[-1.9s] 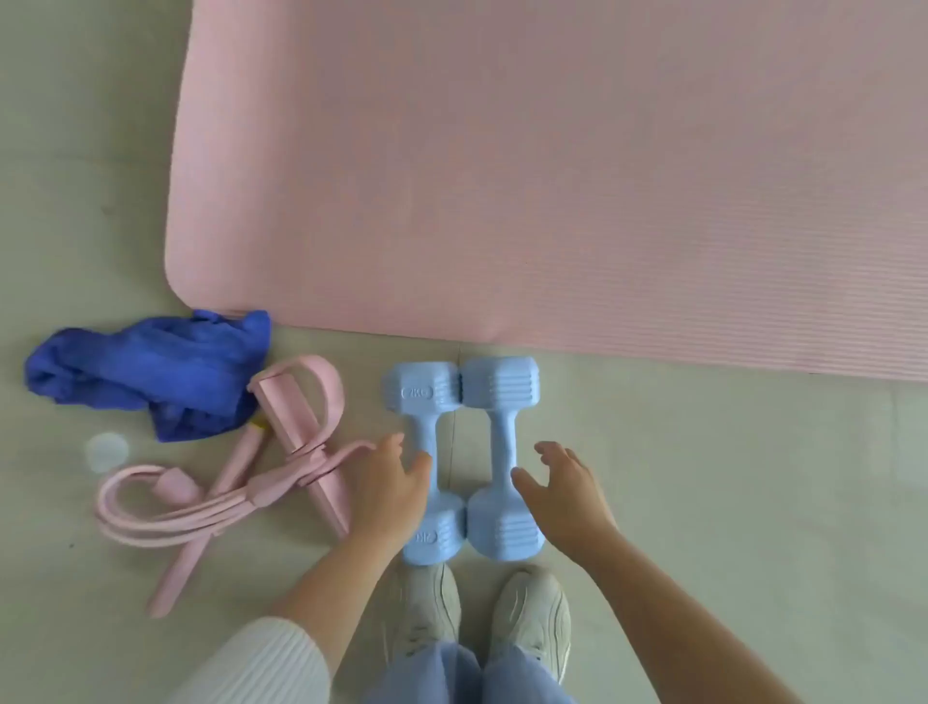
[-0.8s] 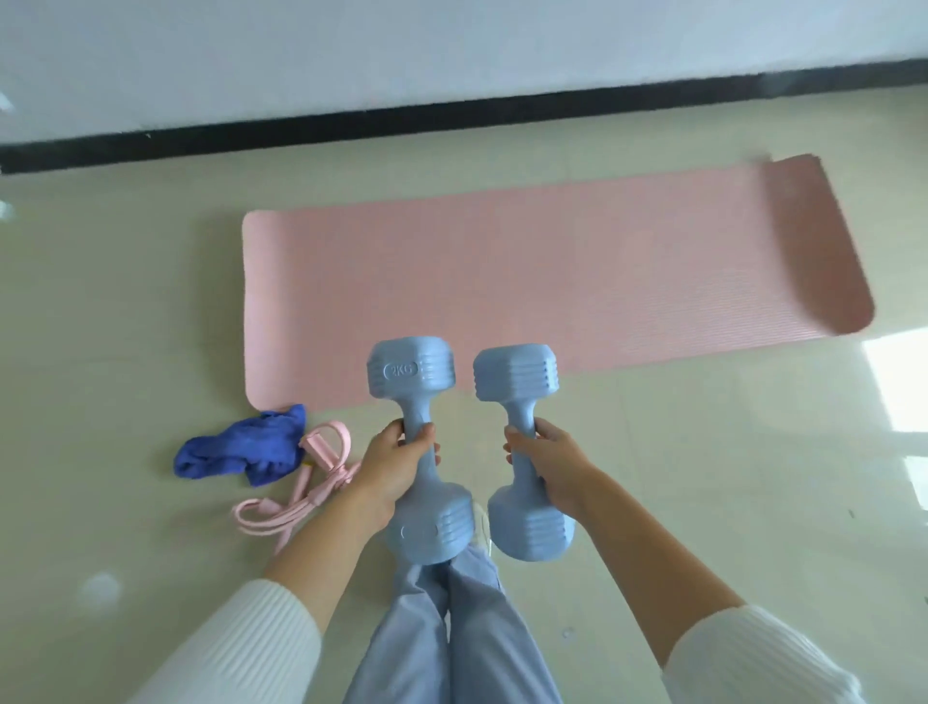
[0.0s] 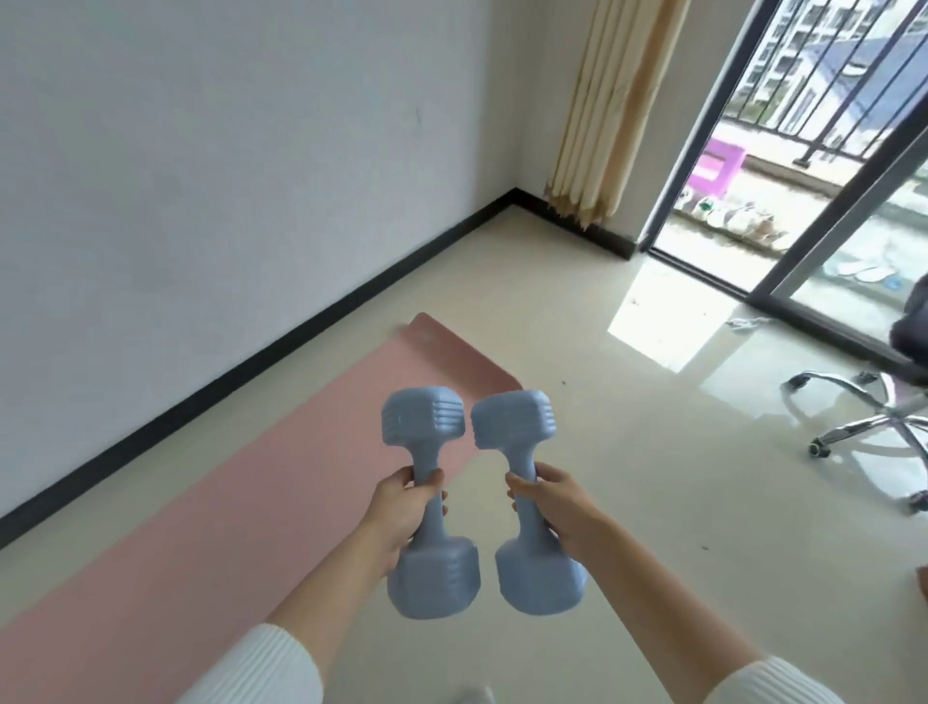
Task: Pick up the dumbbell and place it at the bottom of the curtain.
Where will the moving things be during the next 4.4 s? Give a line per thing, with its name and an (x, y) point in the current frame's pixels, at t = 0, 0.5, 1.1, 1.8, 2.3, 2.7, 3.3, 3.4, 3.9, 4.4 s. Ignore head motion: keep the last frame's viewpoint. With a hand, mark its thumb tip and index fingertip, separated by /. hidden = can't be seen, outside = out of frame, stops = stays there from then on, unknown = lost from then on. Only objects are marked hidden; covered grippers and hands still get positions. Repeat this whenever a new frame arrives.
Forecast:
light blue dumbbell: (428, 496) (560, 277) (631, 172) (625, 149) (591, 231) (586, 249) (584, 246) stops
light blue dumbbell: (526, 496) (625, 295) (675, 179) (657, 157) (614, 241) (604, 258) (600, 255) stops
left hand: (441, 473)/(442, 482) (571, 266)/(567, 275) (640, 162)/(637, 171) (631, 146)/(629, 151) (596, 230)/(594, 234) (590, 247)/(588, 251) (588, 245)/(588, 245) (589, 244)/(586, 246) (585, 239)/(581, 241) (590, 174)/(587, 177)
right hand: (506, 479)/(509, 488) (612, 285)/(612, 286) (666, 172)/(667, 175) (651, 152)/(651, 157) (611, 236)/(611, 239) (602, 254)/(600, 257) (599, 250)/(597, 253) (599, 250)/(597, 254) (604, 243)/(608, 251) (613, 173)/(613, 177)

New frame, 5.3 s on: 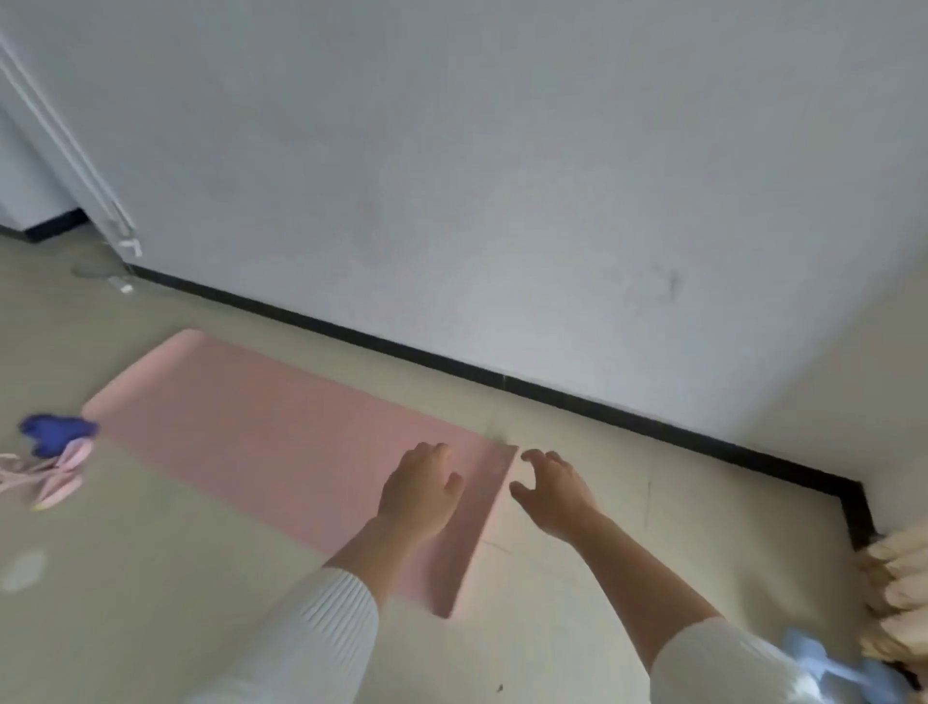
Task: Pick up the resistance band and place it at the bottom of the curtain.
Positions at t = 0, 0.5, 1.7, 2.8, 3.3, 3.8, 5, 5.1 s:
pink pedal resistance band: (44, 473) (44, 473) (44, 473) (41, 481) outside outside (111, 333) (190, 356)
left hand: (455, 466)/(451, 442) (22, 475)/(29, 455) outside (1, 499)/(2, 498) outside outside (71, 288)/(113, 321) (165, 331)/(181, 355)
right hand: (513, 479)/(522, 450) (102, 469)/(125, 440) outside (72, 468)/(72, 468) (13, 413)/(16, 417) outside (51, 394)/(69, 385) (139, 411)/(156, 402)

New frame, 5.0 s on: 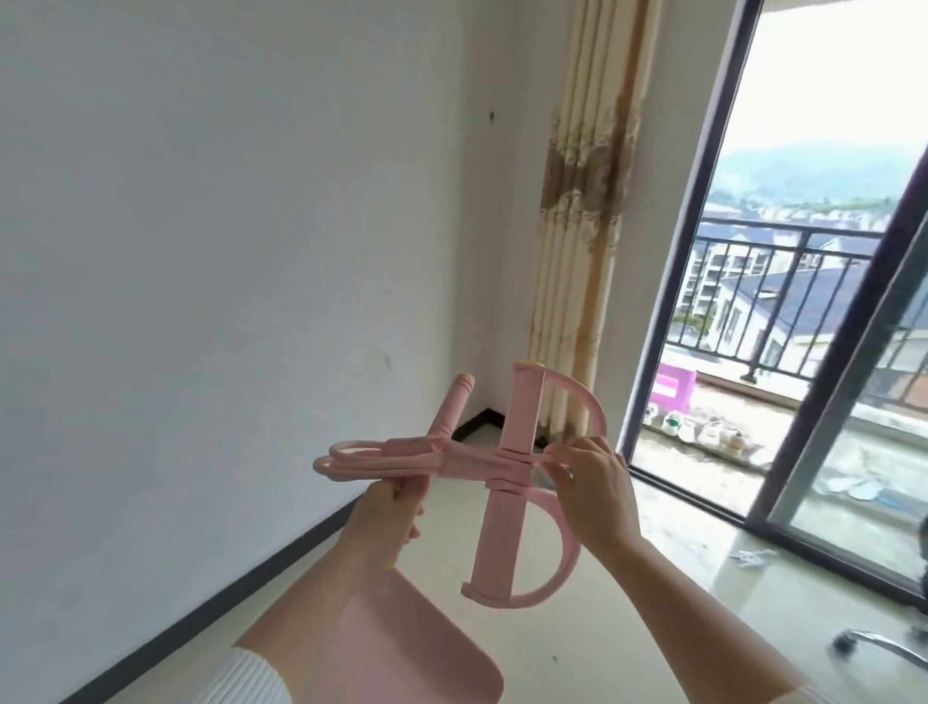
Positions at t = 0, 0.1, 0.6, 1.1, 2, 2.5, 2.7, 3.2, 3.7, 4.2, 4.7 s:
pink pedal resistance band: (471, 462) (499, 437) (573, 363) (579, 366) (524, 439) (530, 468) (531, 471) (530, 455) stops
left hand: (429, 460)/(430, 485) (466, 448)/(464, 473) (562, 358)/(548, 368) (572, 357)/(571, 361) (511, 415)/(516, 415) (518, 448)/(522, 449) (520, 452)/(523, 456) (517, 434)/(525, 435) (499, 367)/(497, 366) (495, 366)/(484, 363) (478, 403)/(461, 401)
right hand: (546, 462)/(540, 454) (558, 435)/(553, 428) (612, 361)/(609, 359) (608, 351)/(604, 354) (535, 423)/(534, 427) (539, 457)/(537, 455) (540, 457)/(539, 459) (530, 440)/(534, 439) (510, 370)/(511, 365) (514, 368)/(511, 364) (493, 402)/(483, 397)

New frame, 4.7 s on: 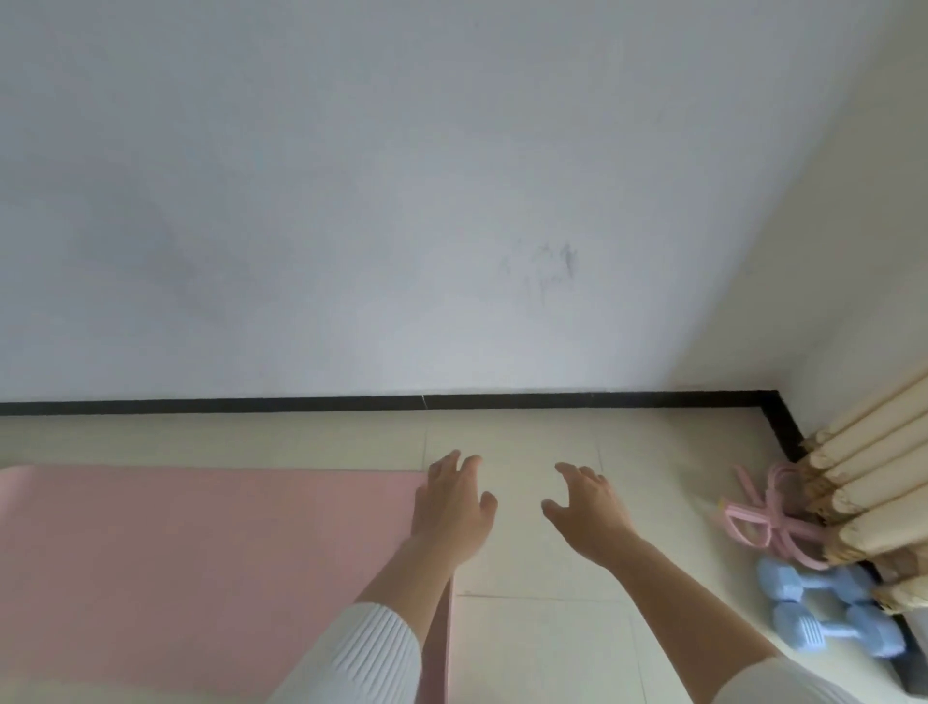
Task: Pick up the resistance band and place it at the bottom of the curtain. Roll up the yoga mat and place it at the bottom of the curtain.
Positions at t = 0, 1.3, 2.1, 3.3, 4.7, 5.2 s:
pink yoga mat: (218, 573) (218, 573) (302, 581) (326, 591) (279, 601) (254, 597)
left hand: (486, 486)/(479, 450) (300, 589)/(308, 568) (374, 602)/(388, 570) (401, 571)/(404, 556) (349, 558)/(348, 549) (305, 552)/(313, 544)
right hand: (546, 494)/(560, 459) (342, 601)/(365, 582) (432, 594)/(429, 600) (385, 587)/(392, 575) (351, 576)/(350, 569) (320, 571)/(319, 560)

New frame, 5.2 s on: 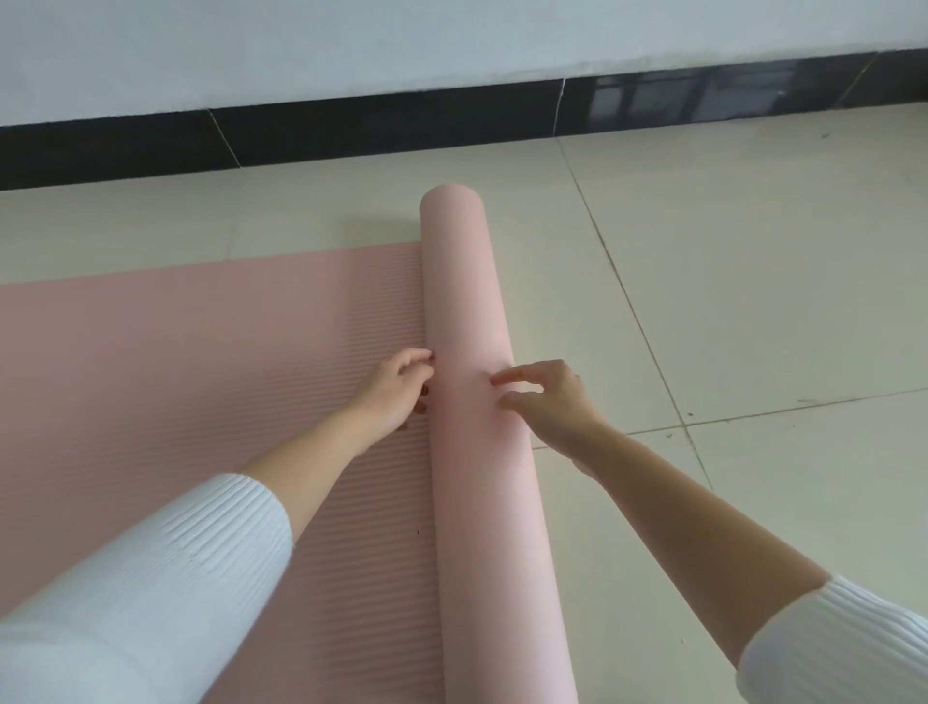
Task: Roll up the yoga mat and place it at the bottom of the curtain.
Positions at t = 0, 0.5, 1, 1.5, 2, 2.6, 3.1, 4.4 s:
pink yoga mat: (406, 450) (333, 476) (249, 458) (208, 458) (221, 469) (101, 479) (46, 500) (534, 398)
left hand: (432, 369)/(444, 353) (330, 423)/(330, 379) (228, 425)/(238, 423) (189, 428)/(193, 423) (207, 440)/(200, 424) (58, 454)/(47, 430) outside (540, 381)/(508, 343)
right hand: (502, 397)/(486, 375) (421, 394)/(401, 369) (312, 385)/(323, 354) (268, 367)/(251, 346) (279, 382)/(264, 361) (152, 385)/(178, 352) (41, 428)/(99, 426) (579, 316)/(583, 328)

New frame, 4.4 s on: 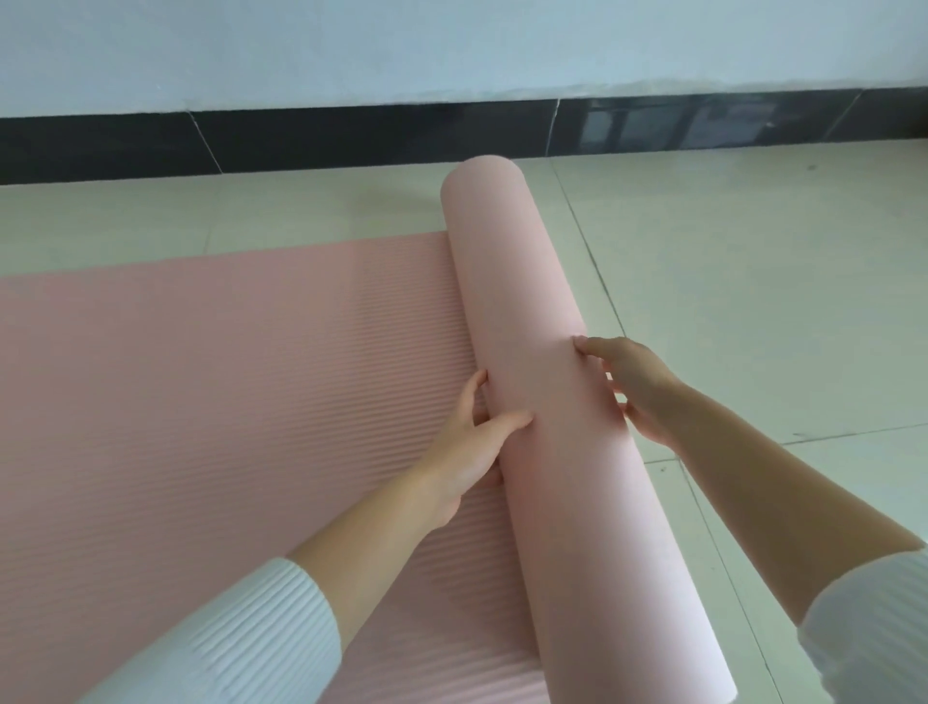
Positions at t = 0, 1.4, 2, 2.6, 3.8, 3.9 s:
pink yoga mat: (522, 428) (178, 458) outside outside outside outside
left hand: (529, 411)/(496, 367) (129, 437)/(126, 409) outside outside outside outside
right hand: (572, 341)/(574, 353) (209, 315)/(225, 299) (78, 317)/(62, 311) outside outside outside

